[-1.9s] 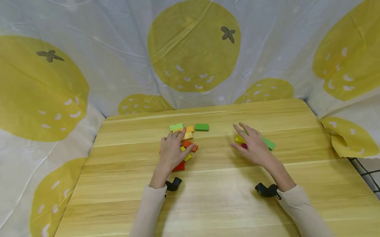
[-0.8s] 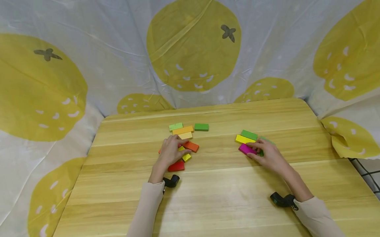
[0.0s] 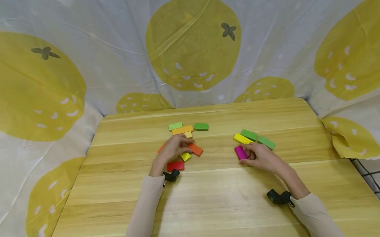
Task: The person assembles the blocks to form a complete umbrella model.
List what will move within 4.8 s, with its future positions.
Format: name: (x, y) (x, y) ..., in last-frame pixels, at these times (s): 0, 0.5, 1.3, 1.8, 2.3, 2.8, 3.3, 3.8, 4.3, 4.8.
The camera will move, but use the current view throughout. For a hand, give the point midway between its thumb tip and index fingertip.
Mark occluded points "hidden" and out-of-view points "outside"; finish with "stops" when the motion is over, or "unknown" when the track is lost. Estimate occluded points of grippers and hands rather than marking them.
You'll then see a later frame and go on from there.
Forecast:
magenta block: (241, 153) (236, 156) (227, 159) (227, 159) (218, 162) (216, 162) (212, 159) stops
red-orange block: (195, 149) (197, 152) (199, 150) (199, 150) (206, 146) (208, 145) (210, 143) stops
left hand: (190, 147) (192, 151) (195, 149) (195, 151) (201, 147) (204, 146) (205, 144) (206, 142) (206, 142) (209, 153)
right hand: (236, 155) (232, 157) (223, 160) (222, 160) (214, 163) (214, 163) (211, 160) (211, 159) (211, 159) (229, 153)

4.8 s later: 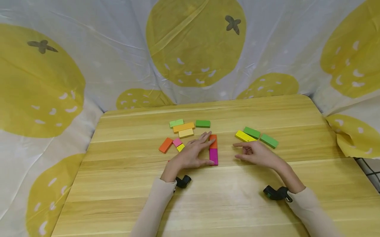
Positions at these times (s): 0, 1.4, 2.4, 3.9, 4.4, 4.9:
light green block: hidden (255, 158) (222, 168) (218, 167) (219, 169) (219, 171)
right hand: (231, 152) (253, 160) (218, 169) (216, 166) (240, 138) (242, 138)

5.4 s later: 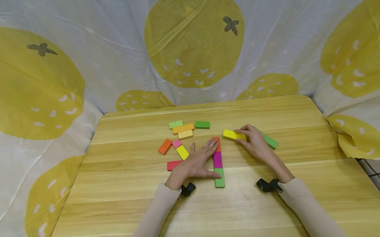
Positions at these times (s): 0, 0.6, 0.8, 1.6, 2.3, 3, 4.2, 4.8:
long yellow block: (235, 136) (229, 137) stops
long light orange block: (183, 128) (183, 128) (183, 128) (183, 128) (183, 128) (183, 129) (194, 128) (207, 137)
right hand: (232, 136) (226, 137) (225, 137) (219, 147) (215, 161) unknown

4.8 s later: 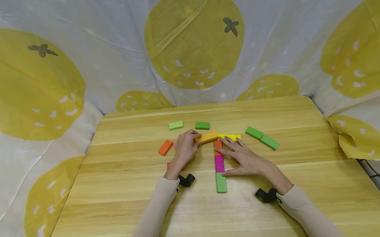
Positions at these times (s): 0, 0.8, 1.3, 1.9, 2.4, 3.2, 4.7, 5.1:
green block: (254, 132) (254, 132) (254, 132) (254, 132) (252, 135) (251, 135) (246, 131) (245, 131)
left hand: (198, 139) (197, 138) (200, 138) (219, 159) unknown

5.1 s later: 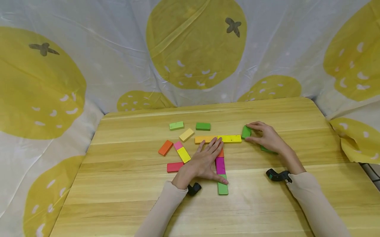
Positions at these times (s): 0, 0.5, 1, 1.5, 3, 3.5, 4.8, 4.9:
medium green block: (267, 149) (267, 149) (267, 149) (269, 148) (264, 137) (263, 134) (252, 120) (249, 119)
right hand: (243, 132) (242, 132) (245, 131) (262, 146) (259, 136) (259, 133) (252, 120) (249, 119)

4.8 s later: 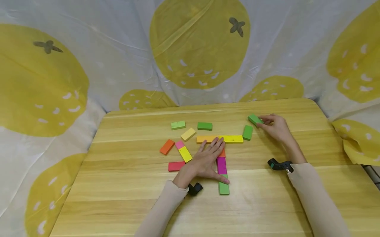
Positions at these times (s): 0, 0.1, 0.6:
medium green block: (255, 120) (252, 119) (247, 120)
right hand: (254, 121) (251, 119) (246, 119)

